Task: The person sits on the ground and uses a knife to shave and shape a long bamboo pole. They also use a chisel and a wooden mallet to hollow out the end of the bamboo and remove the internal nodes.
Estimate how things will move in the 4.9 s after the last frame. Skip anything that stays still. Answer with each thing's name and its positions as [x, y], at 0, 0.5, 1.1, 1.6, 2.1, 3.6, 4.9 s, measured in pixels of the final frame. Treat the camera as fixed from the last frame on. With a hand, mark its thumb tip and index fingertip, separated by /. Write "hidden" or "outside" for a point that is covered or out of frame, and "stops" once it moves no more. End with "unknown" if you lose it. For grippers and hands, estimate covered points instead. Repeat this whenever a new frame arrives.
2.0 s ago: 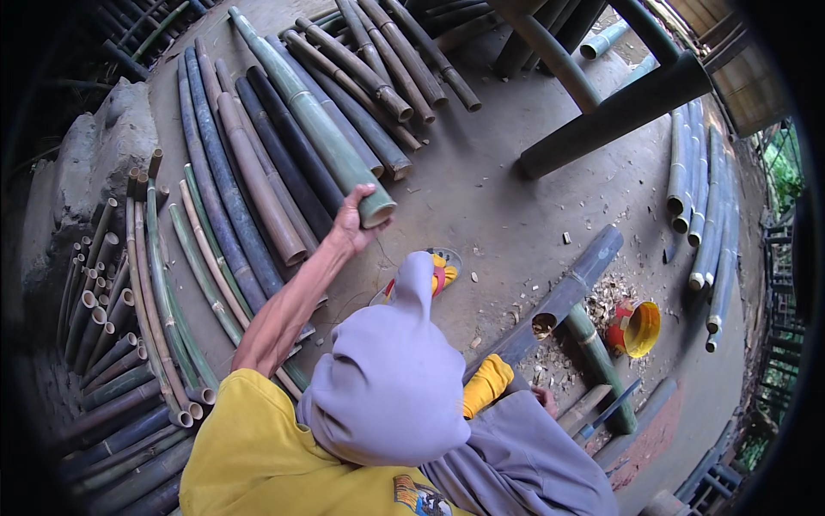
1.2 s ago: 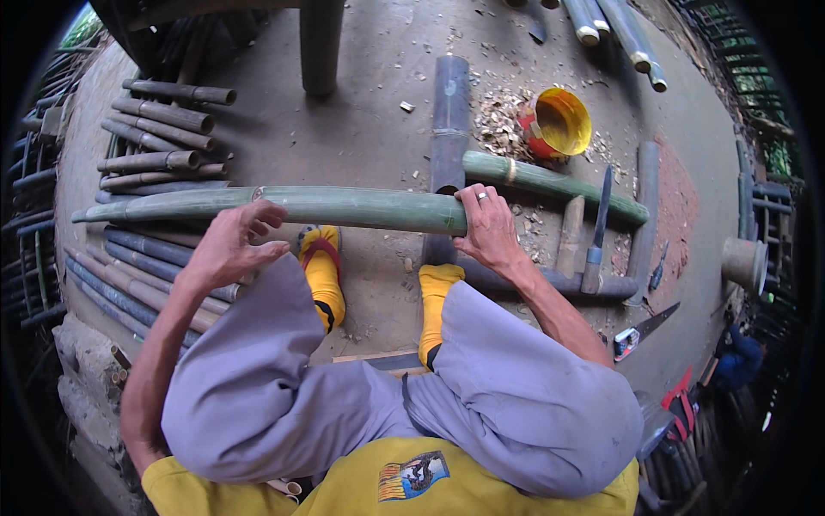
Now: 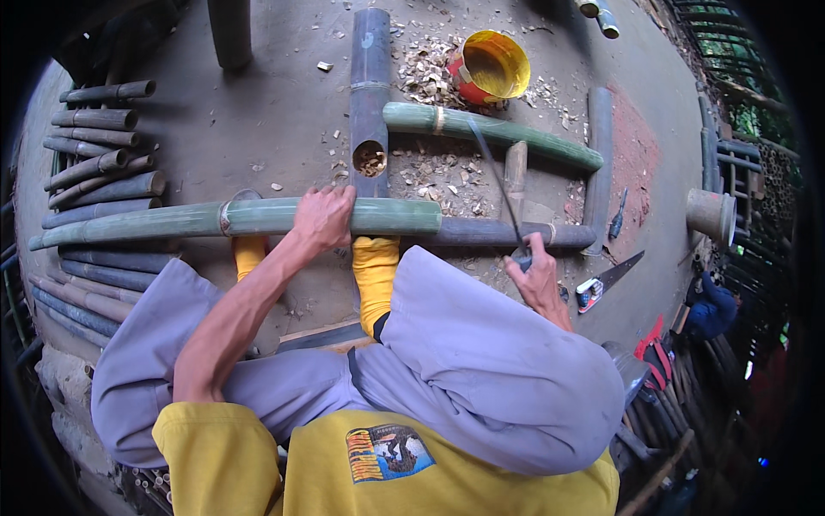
long knife: [500, 193] [447, 231] [442, 214] [472, 241] [439, 211] [448, 226] [446, 204]
right hand: [510, 258]/[523, 243] [490, 282]/[501, 272] [475, 279]/[489, 263] [481, 274]/[492, 260] [471, 275]/[484, 259] [476, 276]/[490, 259] [467, 276]/[483, 261]

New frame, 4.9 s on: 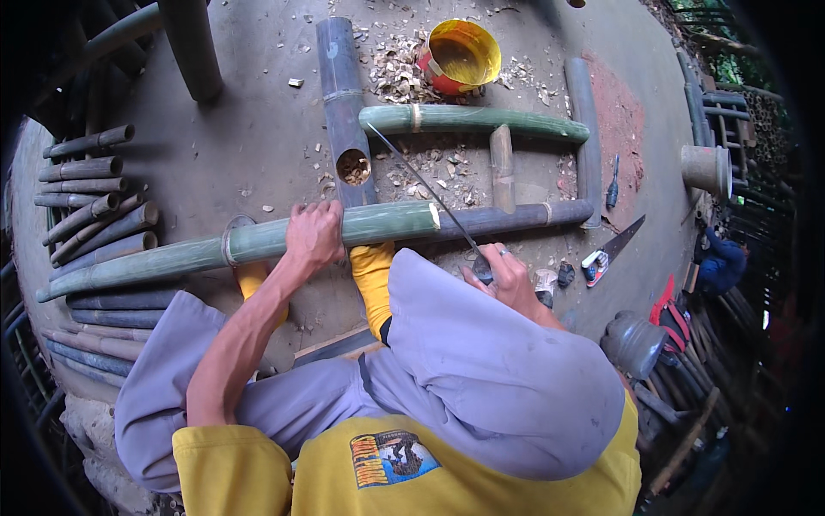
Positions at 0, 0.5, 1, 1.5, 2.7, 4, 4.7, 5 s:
long knife: [436, 200] [451, 222] [443, 198] [479, 239] [452, 214] [479, 230] [470, 228] [461, 201]

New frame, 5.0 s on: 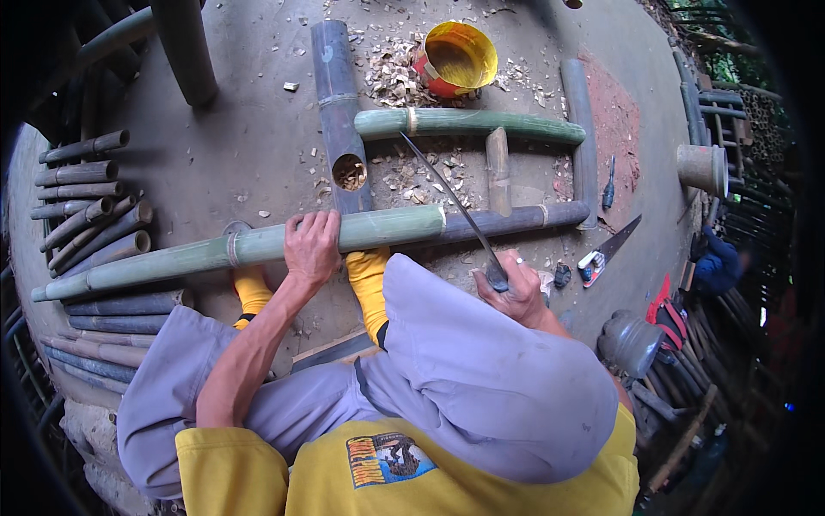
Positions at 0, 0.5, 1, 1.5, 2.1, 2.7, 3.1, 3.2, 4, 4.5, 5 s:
long knife: [458, 206] [461, 226] [453, 198] [449, 222] [447, 193] [459, 219] [460, 213] [467, 196] [460, 226] [460, 221] [468, 211]

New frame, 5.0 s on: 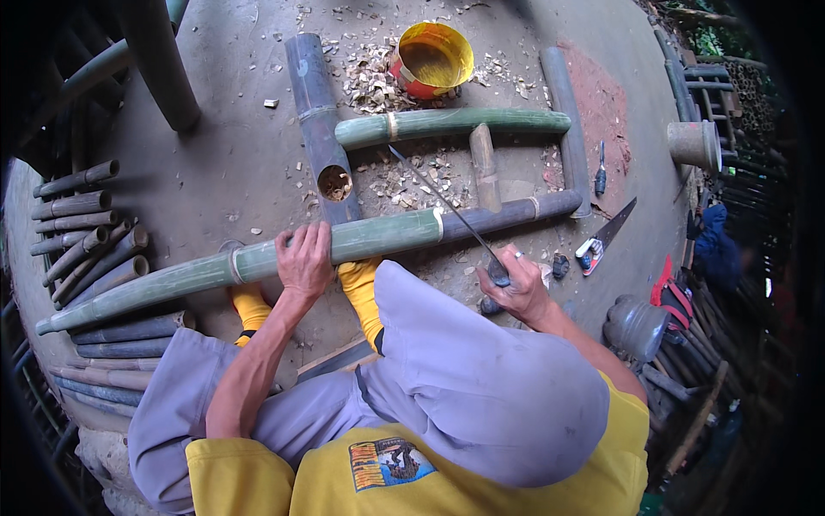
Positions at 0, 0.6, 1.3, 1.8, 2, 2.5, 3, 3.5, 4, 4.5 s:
long green bamboo pole: [240, 264] [242, 267] [242, 262] [243, 263] [243, 264] [243, 264] [215, 267] [194, 271] [177, 292] [220, 293]
long knife: [454, 212] [456, 217] [446, 213] [466, 218] [460, 217] [521, 186] [517, 149] [482, 194] stops
left hand: [322, 251]/[324, 227] [325, 268]/[322, 234] [320, 254]/[324, 226] [319, 249]/[325, 225] [318, 248]/[323, 223] [321, 246]/[325, 223] [334, 242]/[333, 221] [331, 236]/[315, 204] [152, 326]/[158, 277] [171, 317]/[165, 276]
right hand: [483, 274]/[494, 259] [487, 277]/[496, 259] [484, 282]/[496, 263] [490, 277]/[501, 261] [493, 280]/[503, 262] [516, 239]/[534, 221] [516, 192]/[534, 168] [416, 231]/[406, 204] [427, 269]/[410, 227] [442, 262]/[437, 224]

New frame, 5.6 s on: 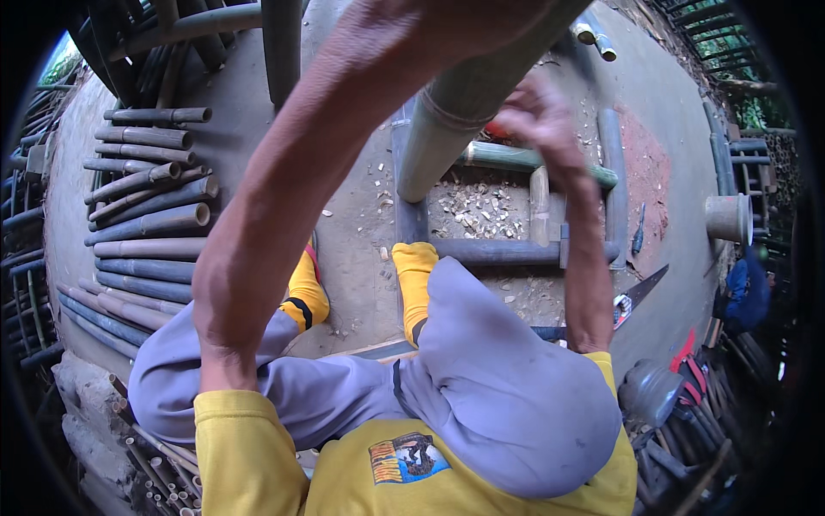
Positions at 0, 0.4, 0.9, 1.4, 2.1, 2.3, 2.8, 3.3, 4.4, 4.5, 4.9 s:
long green bamboo pole: [470, 90] [557, 59] [516, 72] [491, 89] [555, 53] [647, 64] [549, 111] [451, 109] [433, 69] [414, 49] [378, 6]
right hand: [494, 123]/[491, 74] [665, 104]/outside [464, 395]/[391, 375] [503, 20]/outside unknown

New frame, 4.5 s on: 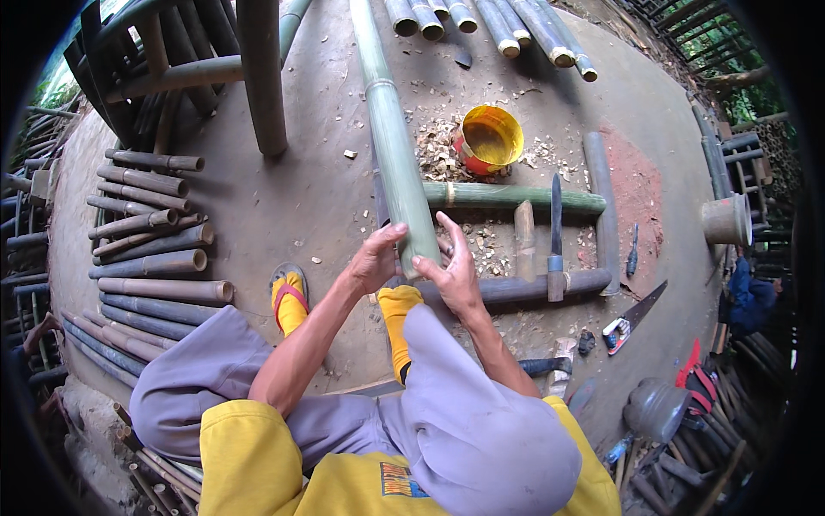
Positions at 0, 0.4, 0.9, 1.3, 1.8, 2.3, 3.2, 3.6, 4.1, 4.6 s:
long green bamboo pole: [385, 110] [352, 71] [340, 28] [376, 90] stops
dark-handled chisel: [633, 254] [633, 254] [633, 254] [633, 254] [633, 254] [633, 254] [638, 261] [654, 260] [506, 222] [357, 205]
left hand: [400, 217]/[420, 218] [361, 136]/[364, 147] [344, 79]/[345, 88] [376, 169]/[365, 163] [392, 227]/[384, 212] [378, 268]/[364, 245] [379, 280]/[367, 258] [374, 267]/[369, 251] [509, 238]/[520, 199] [368, 184]/[349, 176]
right hand: [415, 263]/[440, 219] [423, 275]/[426, 253] [450, 328]/[454, 313] [479, 349]/[481, 339] [561, 347]/[565, 340] [627, 277]/[630, 278] [631, 272]/[642, 276] [656, 270]/[661, 276] [528, 248]/[545, 208] [491, 373]/[500, 343]

